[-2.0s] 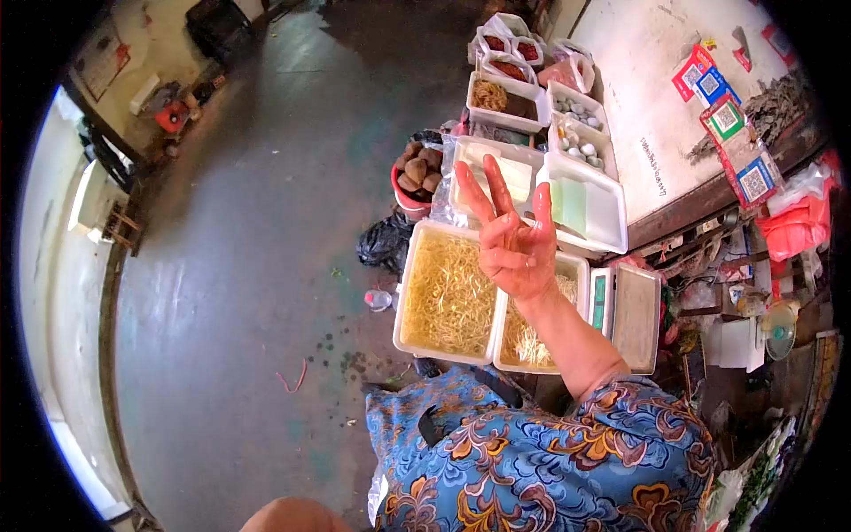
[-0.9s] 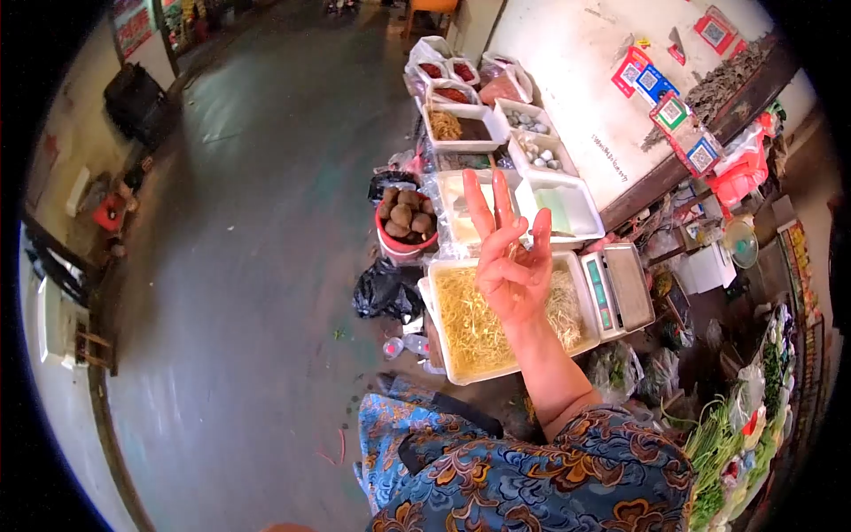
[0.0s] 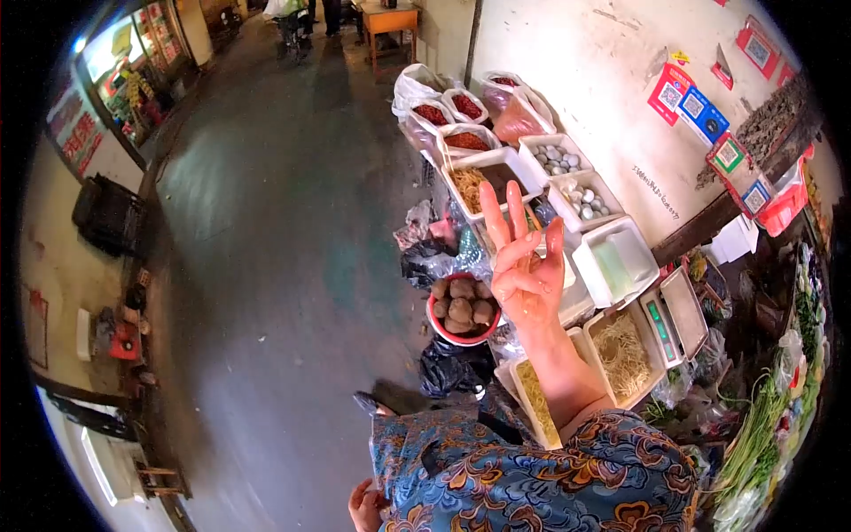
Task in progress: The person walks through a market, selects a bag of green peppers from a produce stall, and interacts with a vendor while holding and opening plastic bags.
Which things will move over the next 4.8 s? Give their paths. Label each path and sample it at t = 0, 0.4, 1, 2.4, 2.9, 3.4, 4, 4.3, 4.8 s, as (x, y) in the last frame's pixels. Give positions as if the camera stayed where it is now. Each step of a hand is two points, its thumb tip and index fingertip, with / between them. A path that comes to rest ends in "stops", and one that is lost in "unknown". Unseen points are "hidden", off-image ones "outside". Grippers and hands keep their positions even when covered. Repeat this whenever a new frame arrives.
left hand: (371, 489)/(372, 479) (287, 436)/(288, 429) (269, 303)/(274, 299) (275, 169)/(279, 170) (289, 120)/(291, 124) (315, 67)/(317, 69) (361, 44)/(363, 47) (372, 38)/(373, 41) (408, 3)/(411, 3)
right hand: (565, 217)/(519, 183) (420, 259)/(413, 263) (444, 320)/(440, 321) (385, 157)/(383, 159) (376, 75)/(378, 77) (385, 53)/(387, 55) (423, 10)/(424, 13) (435, 32)/(436, 36) outside

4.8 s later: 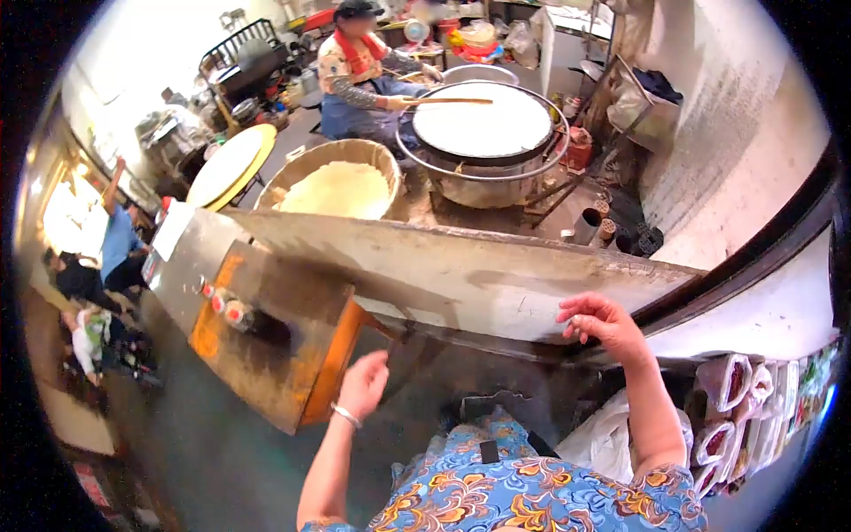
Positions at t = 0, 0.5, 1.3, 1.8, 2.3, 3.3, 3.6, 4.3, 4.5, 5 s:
left hand: (385, 372)/(385, 356) (471, 187)/(484, 173) (494, 220)/(508, 216) (492, 226)/(507, 222) (502, 185)/(513, 176) (546, 162)/(557, 126) (556, 166)/(569, 133) stops
right hand: (578, 320)/(565, 306) (684, 165)/(634, 132) (691, 157)/(657, 131) (697, 167)/(667, 134) (613, 150)/(577, 129) (622, 154)/(586, 128) (625, 159)/(595, 133) (621, 155)/(594, 135) stops

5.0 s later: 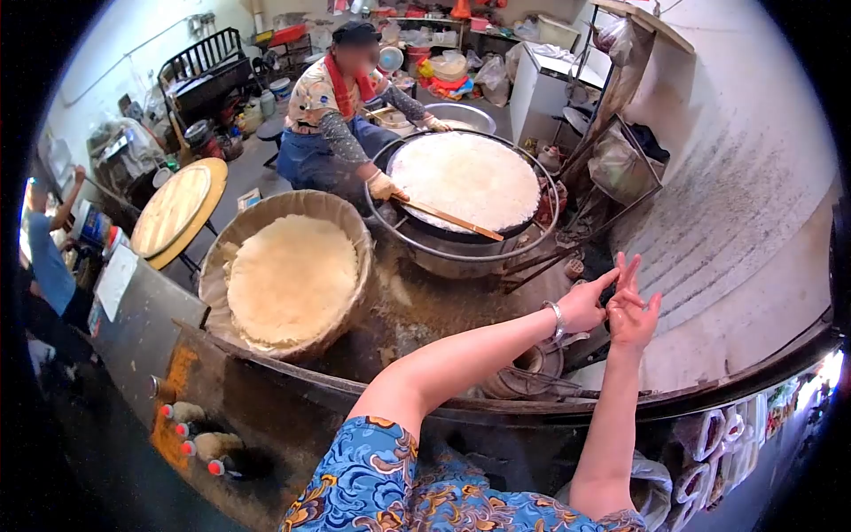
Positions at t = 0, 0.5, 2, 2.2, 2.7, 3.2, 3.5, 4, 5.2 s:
left hand: (602, 312)/(619, 265) (603, 313)/(619, 265) (623, 286)/(623, 268) (625, 270)/(624, 269) (613, 271)/(614, 276) (610, 275)/(611, 280) (616, 333)/(617, 316) (599, 378)/(617, 367) (619, 333)/(621, 324)
right hand: (661, 293)/(632, 260) (660, 289)/(632, 262) (668, 292)/(654, 250) (666, 291)/(644, 250) (658, 288)/(620, 257) (655, 289)/(614, 260) (688, 312)/(658, 281) (703, 350)/(684, 317) (668, 342)/(646, 311)

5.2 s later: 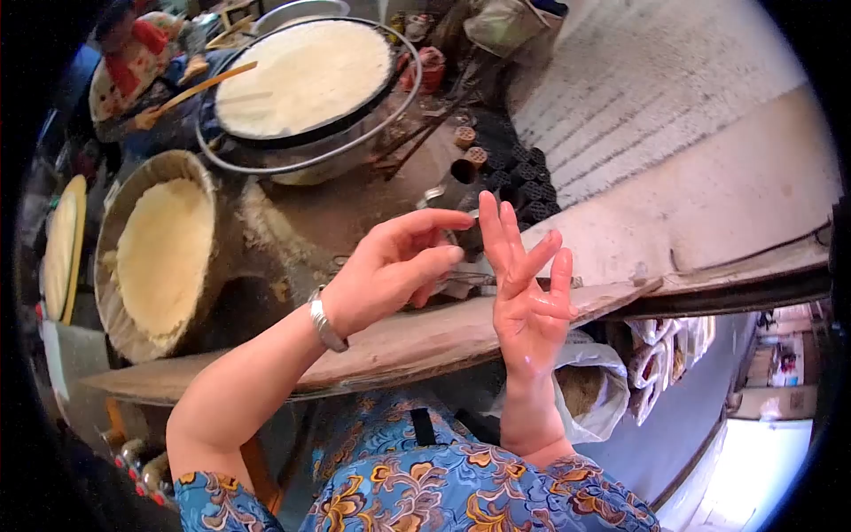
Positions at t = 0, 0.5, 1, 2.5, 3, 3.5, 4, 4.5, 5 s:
left hand: (456, 252)/(467, 229) (444, 221)/(466, 214) (442, 214)/(462, 214) (412, 199)/(451, 220) (457, 320)/(451, 303) (428, 331)/(424, 324) (287, 315)/(289, 304) (301, 311)/(302, 308) (298, 319)/(300, 312)
right hand: (569, 246)/(514, 200) (548, 238)/(477, 202) (548, 236)/(480, 202) (550, 241)/(483, 201) (562, 243)/(501, 198) (366, 228)/(312, 147) (170, 180)/(165, 152) (125, 178)/(132, 156) (104, 171)/(113, 152)

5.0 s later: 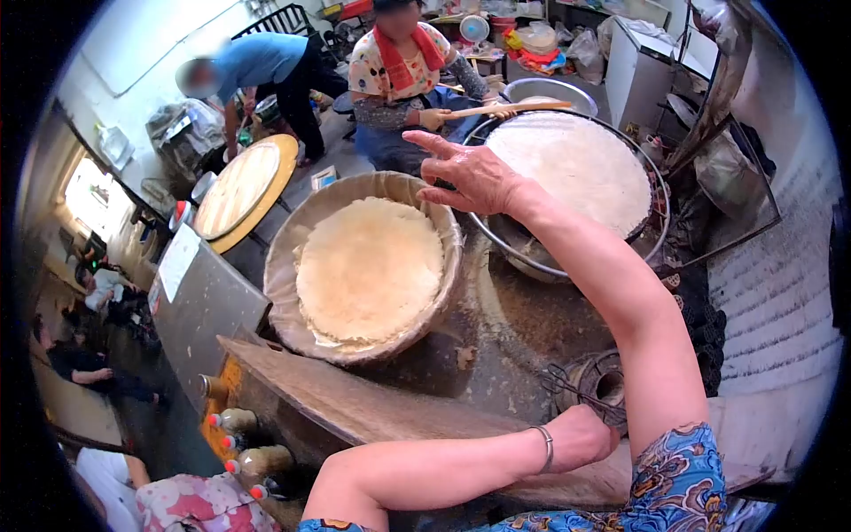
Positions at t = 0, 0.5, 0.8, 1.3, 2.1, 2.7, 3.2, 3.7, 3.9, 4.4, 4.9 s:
left hand: (590, 447)/(592, 442) (584, 446)/(586, 447) (589, 445)/(592, 443) (594, 442)/(599, 438) (584, 446)/(594, 434) (573, 435)/(578, 425) (585, 451)/(616, 430) (582, 451)/(594, 438) (593, 445)/(599, 431) (581, 452)/(601, 436) (587, 450)/(603, 433)
right hand: (425, 196)/(441, 181) (411, 194)/(425, 179) (415, 196)/(429, 181) (433, 206)/(440, 187) (483, 335)/(465, 320) (576, 439)/(577, 420) (562, 466)/(565, 440) (566, 460)/(566, 440) (585, 443)/(586, 417) (585, 448)/(580, 429) (577, 455)/(576, 436)

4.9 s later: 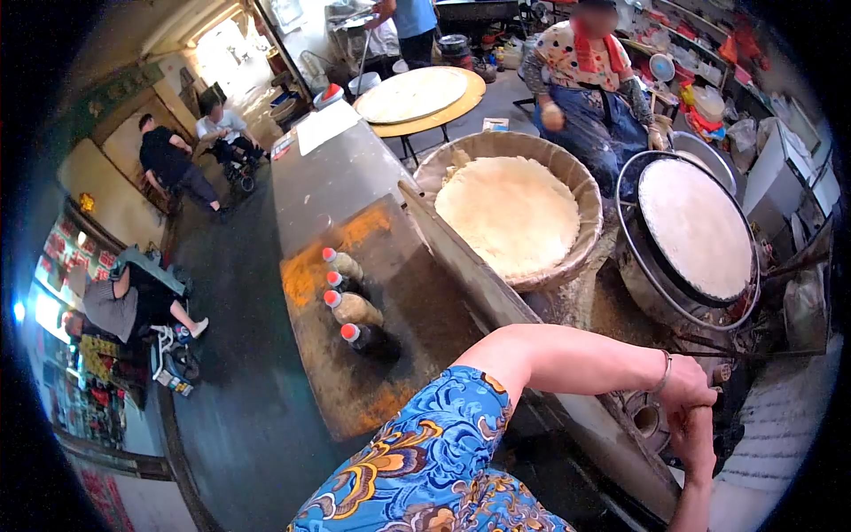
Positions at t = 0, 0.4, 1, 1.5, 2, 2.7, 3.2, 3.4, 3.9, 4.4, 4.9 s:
left hand: (683, 411)/(698, 400) (680, 411)/(697, 401) (680, 411)/(697, 401) (682, 411)/(700, 400) (668, 396)/(723, 379) (673, 427)/(703, 427) outside outside outside outside outside
right hand: (672, 415)/(678, 397) (670, 416)/(675, 402) (673, 417)/(676, 402) (673, 413)/(674, 397) (680, 418)/(690, 390) outside outside outside outside outside outside

